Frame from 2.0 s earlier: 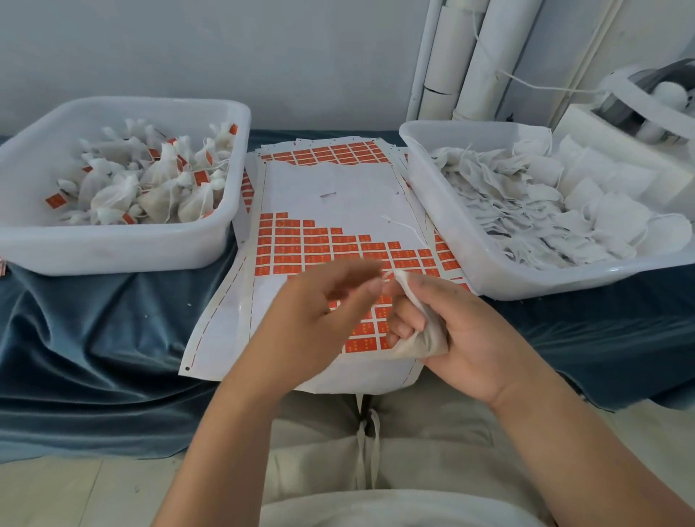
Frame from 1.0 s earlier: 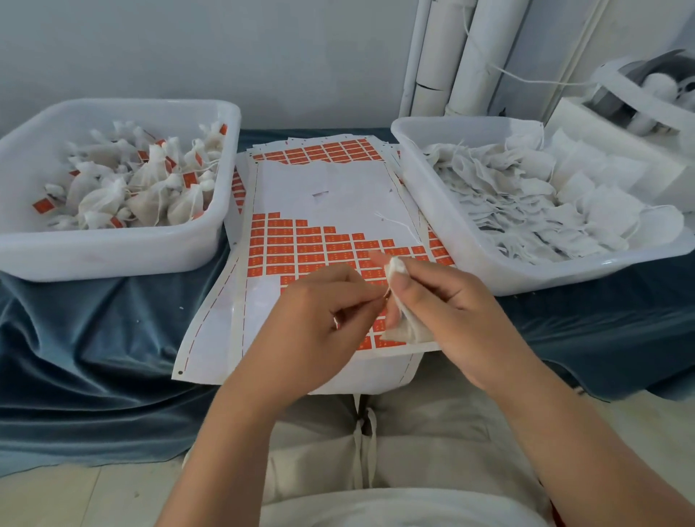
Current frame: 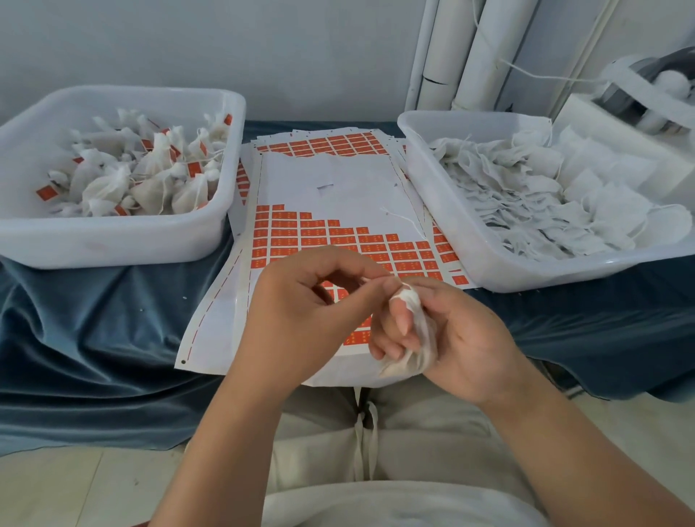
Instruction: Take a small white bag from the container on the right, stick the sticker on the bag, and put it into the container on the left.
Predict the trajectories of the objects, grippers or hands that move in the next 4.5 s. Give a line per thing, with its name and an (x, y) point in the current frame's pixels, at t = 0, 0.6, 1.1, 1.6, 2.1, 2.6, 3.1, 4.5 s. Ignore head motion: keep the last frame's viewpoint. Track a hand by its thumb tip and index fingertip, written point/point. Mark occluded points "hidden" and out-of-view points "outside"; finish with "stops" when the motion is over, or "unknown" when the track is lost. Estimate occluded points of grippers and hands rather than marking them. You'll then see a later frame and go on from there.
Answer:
small white drawstring bag: (416, 339) (421, 340) (428, 342) (427, 358) (418, 336) (403, 327) (392, 329) (396, 317)
left hand: (382, 280)/(387, 280) (378, 292)/(380, 300) (384, 297)/(390, 308) (391, 303)/(393, 307) (381, 292)/(387, 290) (372, 290)/(370, 312) (361, 288)/(355, 311) (381, 260)/(378, 294)
right hand: (393, 286)/(390, 329) (396, 286)/(395, 331) (403, 291)/(399, 321) (382, 301)/(400, 319) (395, 284)/(403, 304) (387, 280)/(384, 324) (385, 277)/(357, 305) (392, 266)/(374, 274)

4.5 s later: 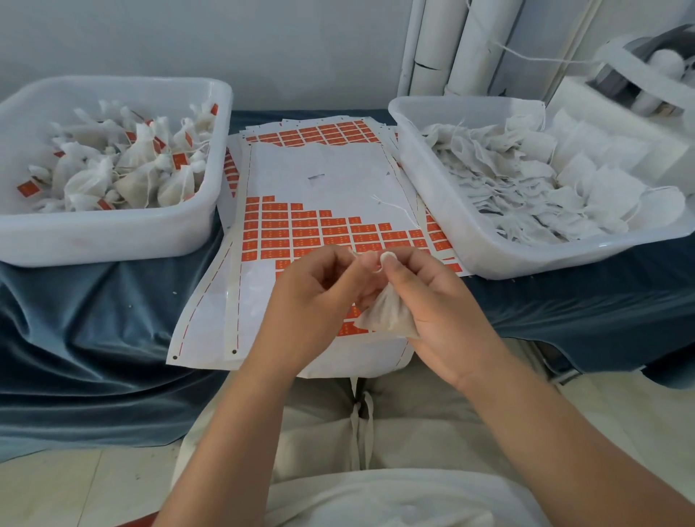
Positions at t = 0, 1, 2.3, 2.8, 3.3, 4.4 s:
small white drawstring bag: (388, 306) (405, 292) hidden hidden (361, 239) (394, 306)
small orange sticker: (282, 264) (282, 264) hidden hidden (320, 197) (345, 237)
sheet of orange stickers: (331, 229) (331, 233) (320, 194) (323, 197) (320, 236) (323, 239)
left hand: (371, 248)/(369, 283) (257, 236)/(227, 219) (261, 252)/(250, 284) (270, 254)/(273, 267) (252, 260)/(228, 230) (347, 243)/(356, 247)
right hand: (383, 255)/(364, 263) (394, 247)/(382, 241) (243, 249)/(253, 250) (260, 246)/(262, 239) (344, 176)/(333, 195) (376, 254)/(374, 234)

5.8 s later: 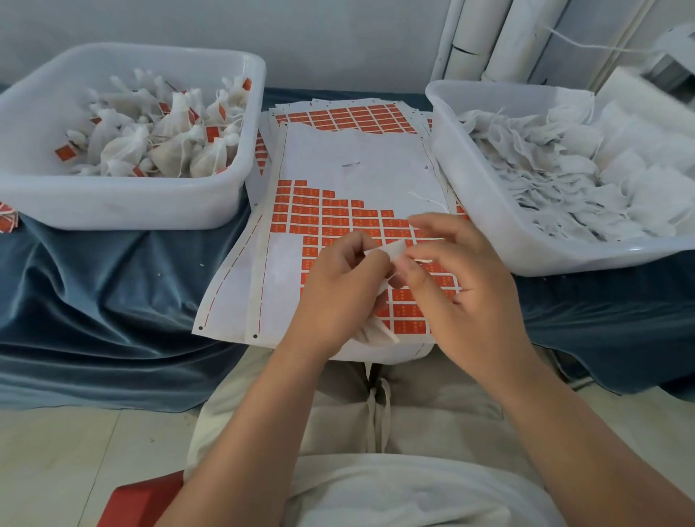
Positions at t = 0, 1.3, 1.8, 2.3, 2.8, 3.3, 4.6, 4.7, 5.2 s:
small white drawstring bag: (375, 329) (356, 334) (349, 327) (362, 320) (358, 316) (313, 251) (116, 109) stops
small orange sticker: (390, 251) (395, 292) (396, 280) (401, 276) (395, 256) (342, 181) hidden hidden hidden
left hand: (383, 255)/(389, 268) (381, 275)/(394, 313) (390, 266)/(405, 286) (400, 259)/(398, 276) (383, 237)/(392, 253) (344, 177)/(346, 185) (417, 229)/(419, 254) (417, 232)/(419, 257) (405, 231)/(408, 262)
right hand: (407, 255)/(400, 256) (388, 267)/(396, 286) (400, 254)/(396, 280) (397, 243)/(391, 255) (408, 250)/(402, 271) (415, 243)/(405, 273) (530, 194)/(540, 199) (528, 210)/(529, 211) (537, 195)/(536, 202)

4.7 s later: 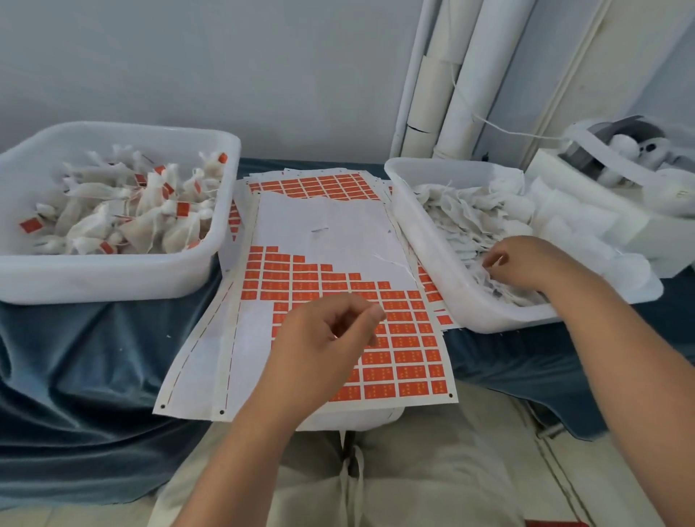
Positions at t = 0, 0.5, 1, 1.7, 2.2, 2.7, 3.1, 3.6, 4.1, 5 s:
small white drawstring bag: hidden hidden (485, 262) (462, 240) (384, 318) (388, 346) (384, 375) (389, 388) (403, 377) (397, 365)
left hand: (378, 305)/(382, 327) (369, 302)/(372, 331) (381, 311)/(385, 339) (407, 310)/(402, 268) (364, 293)/(389, 312) (359, 283)/(389, 296) (324, 275)/(340, 285) (303, 266)/(283, 226) (366, 329)/(378, 323) (361, 317)/(376, 321)
right hand: (480, 271)/(482, 271) (486, 259)/(486, 265) (491, 244)/(487, 235) (490, 200)/(477, 182) (397, 288)/(398, 282) (374, 315)/(346, 310) (376, 307)/(365, 345) (369, 334)/(360, 361) (388, 316)/(372, 343) (384, 319)/(354, 353)

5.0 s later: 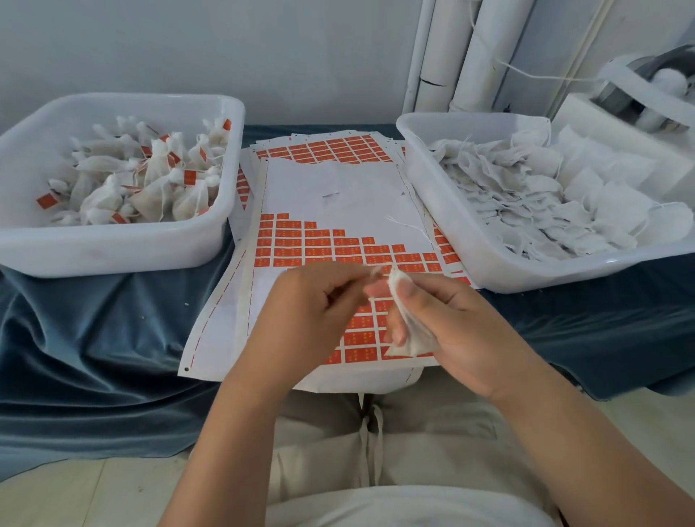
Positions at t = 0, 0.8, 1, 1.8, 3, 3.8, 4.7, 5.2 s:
small white drawstring bag: (413, 324) (373, 381) (382, 337) (392, 362) (421, 335) (417, 342) (422, 351) (423, 332)
left hand: (375, 277)/(390, 280) (375, 316)/(383, 317) (363, 304)/(368, 313) (394, 329)/(391, 336) (378, 296)/(387, 297) (378, 301)/(377, 313) (389, 304)/(389, 309) (395, 285)/(412, 292)
right hand: (398, 277)/(369, 314) (348, 350)/(316, 374) (368, 313)/(360, 350) (378, 328)/(367, 355) (398, 284)/(398, 332) (391, 294)/(379, 331) (394, 298)/(408, 325) (402, 282)/(409, 313)

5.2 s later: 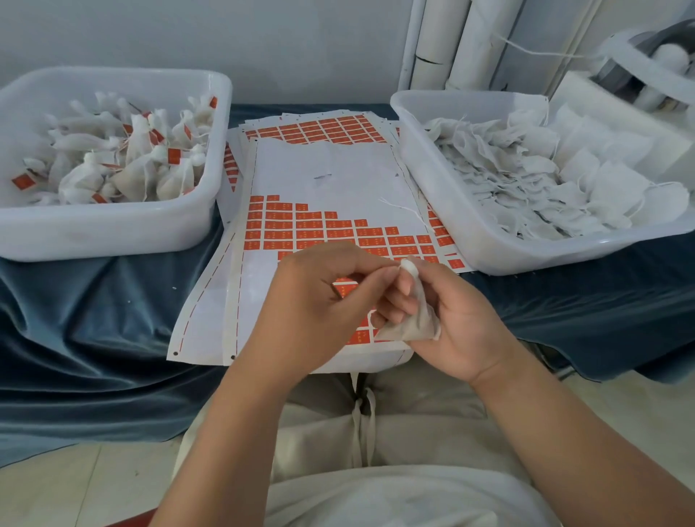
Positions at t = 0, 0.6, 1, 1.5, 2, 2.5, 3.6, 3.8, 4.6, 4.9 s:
small white drawstring bag: (415, 313) (405, 311) (413, 302) (406, 313) (400, 306) (408, 299) (408, 297) (406, 297) (407, 302) (392, 324)
left hand: (387, 265)/(404, 272) (376, 276)/(375, 290) (375, 261)/(388, 272) (376, 258)/(382, 262) (370, 248)/(383, 258) (390, 268)/(403, 273) (361, 251)/(381, 256) (367, 246)/(385, 250) (251, 240)/(223, 212) (282, 246)/(267, 202)
right hand: (394, 262)/(401, 293) (389, 255)/(385, 276) (402, 245)/(385, 261) (385, 265)/(371, 270) (390, 253)/(378, 250) (417, 246)/(385, 254) (409, 243)/(393, 265) (403, 243)/(393, 256) (404, 247)/(395, 266) (371, 253)/(350, 263)

